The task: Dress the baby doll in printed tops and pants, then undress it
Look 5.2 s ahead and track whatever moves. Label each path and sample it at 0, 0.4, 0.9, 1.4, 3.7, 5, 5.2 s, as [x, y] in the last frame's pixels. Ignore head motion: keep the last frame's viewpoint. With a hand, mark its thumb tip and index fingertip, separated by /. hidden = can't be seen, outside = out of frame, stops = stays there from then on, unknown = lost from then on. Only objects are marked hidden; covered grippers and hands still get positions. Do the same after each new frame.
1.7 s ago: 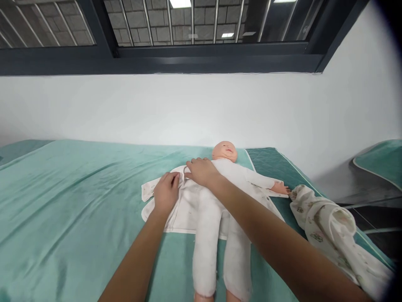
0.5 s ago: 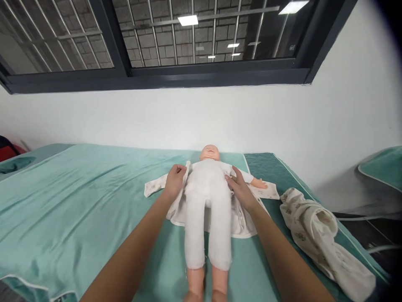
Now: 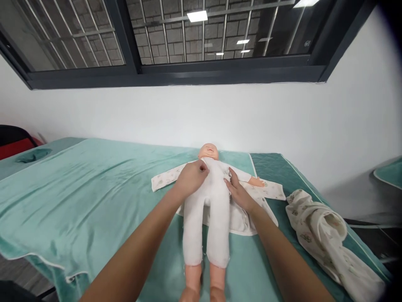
printed baby top: [192, 180] [195, 179] [195, 179] [202, 187] [231, 188] [209, 187] [208, 186]
left hand: [208, 171]/[208, 173] [212, 206]/[208, 187] [216, 192]/[218, 196] [221, 160]/[223, 155] [234, 177]/[235, 171] [204, 158]/[207, 155] [190, 175]/[194, 174]

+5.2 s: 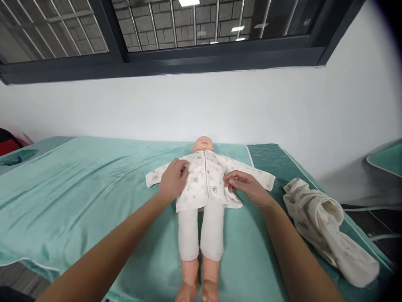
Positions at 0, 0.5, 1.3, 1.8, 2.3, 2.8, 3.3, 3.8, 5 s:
left hand: [186, 169]/[189, 168] [178, 220]/[182, 212] [172, 214]/[173, 210] [172, 212]/[176, 207] [172, 210]/[177, 206] [170, 202]/[171, 192] [144, 183]/[148, 169] [144, 183]/[149, 172] [144, 182]/[150, 173]
right hand: [231, 179]/[227, 180] [235, 210]/[234, 202] [233, 208]/[230, 191] [219, 213]/[207, 198] [247, 178]/[249, 176] [249, 186]/[253, 179] [248, 186]/[251, 181] [230, 174]/[228, 174] [266, 180]/[272, 179]

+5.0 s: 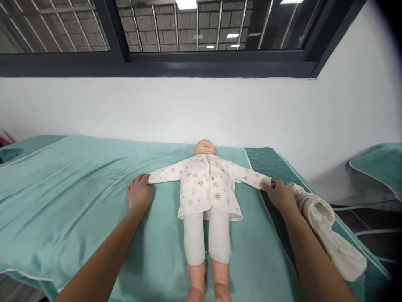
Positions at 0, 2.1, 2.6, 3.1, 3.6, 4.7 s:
printed baby top: [207, 183] [203, 164] [201, 165] [213, 180] [125, 229] [125, 229]
printed baby pants: [323, 226] [323, 226] [323, 226] [323, 226] [302, 214] [212, 209]
left hand: [145, 184]/[150, 175] [188, 169]/[188, 169] [200, 192]/[202, 183] [160, 184]/[166, 188] [165, 186]/[166, 197] [186, 230]/[183, 175]
right hand: [264, 182]/[269, 182] [232, 171]/[233, 171] [218, 186]/[216, 185] [258, 187]/[262, 186] [307, 212]/[312, 198] [260, 288]/[245, 216]

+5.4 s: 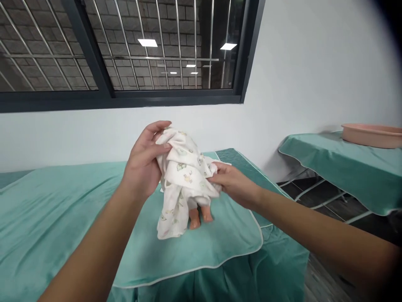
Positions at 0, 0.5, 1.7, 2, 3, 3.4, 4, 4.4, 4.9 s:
printed baby pants: [183, 178] [204, 184] [205, 213] [193, 209] [200, 226] [203, 229] [200, 204] [199, 198] [195, 198]
left hand: [168, 143]/[167, 124] [212, 154]/[209, 145] [211, 192]/[213, 177] [195, 173]/[200, 169] [204, 198]/[205, 202] [212, 205]/[213, 205] [203, 179]/[202, 179] [199, 170]/[200, 171] [192, 175]/[193, 172]
right hand: [205, 180]/[201, 179] [204, 141]/[201, 143] [214, 155]/[205, 160] [198, 193]/[192, 194] [207, 209]/[203, 203] [213, 209]/[211, 201] [209, 182]/[207, 178] [209, 179]/[207, 175] [191, 177]/[193, 175]

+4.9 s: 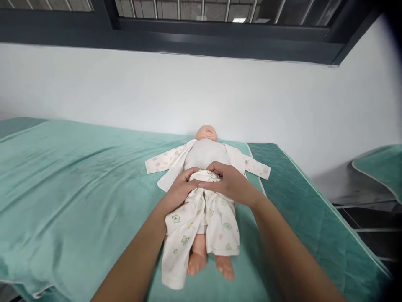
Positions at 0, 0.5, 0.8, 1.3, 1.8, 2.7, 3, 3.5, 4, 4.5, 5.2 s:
printed baby pants: [202, 213] [201, 216] [205, 215] [205, 216] [207, 214] [209, 213] [212, 211] [210, 215] [211, 215] [210, 213] [213, 216]
left hand: [206, 182]/[209, 174] [204, 181]/[205, 181] [209, 191]/[209, 176] [202, 182]/[201, 180] [203, 179]/[201, 180] [195, 180]/[197, 176] [202, 202]/[202, 168] [198, 184]/[199, 167] [194, 183]/[197, 171] [203, 188]/[203, 175] [207, 196]/[205, 181]
right hand: [203, 187]/[207, 182] [209, 183]/[216, 185] [211, 174]/[215, 179] [206, 193]/[205, 194] [208, 190]/[200, 181] [210, 187]/[203, 181] [213, 179]/[206, 173] [209, 189]/[200, 179] [208, 187]/[200, 177] [208, 181]/[199, 176] [209, 195]/[204, 185]

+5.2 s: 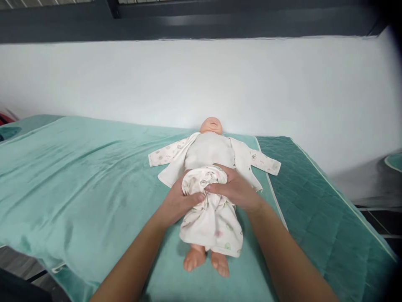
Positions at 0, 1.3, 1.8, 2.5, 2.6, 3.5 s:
printed baby pants: [210, 211] [212, 271] [214, 268] [215, 256] [214, 255] [204, 266]
left hand: [205, 190]/[205, 174] [187, 294]/[179, 272] [188, 263]/[196, 258] [185, 223]/[190, 234] [182, 218]/[184, 230] [182, 250]/[182, 258]
right hand: [206, 189]/[203, 178] [207, 234]/[209, 218] [203, 243]/[207, 219] [199, 236]/[207, 224] [200, 236]/[205, 224] [201, 235]/[213, 224]

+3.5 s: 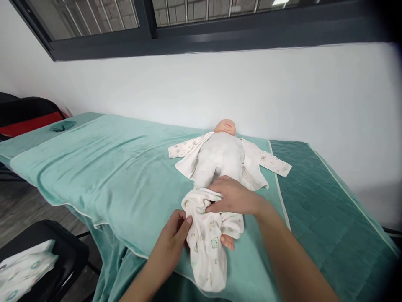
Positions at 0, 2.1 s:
printed baby pants: [207, 231] [209, 218]
right hand: [207, 208]/[217, 203] [210, 191]/[208, 182]

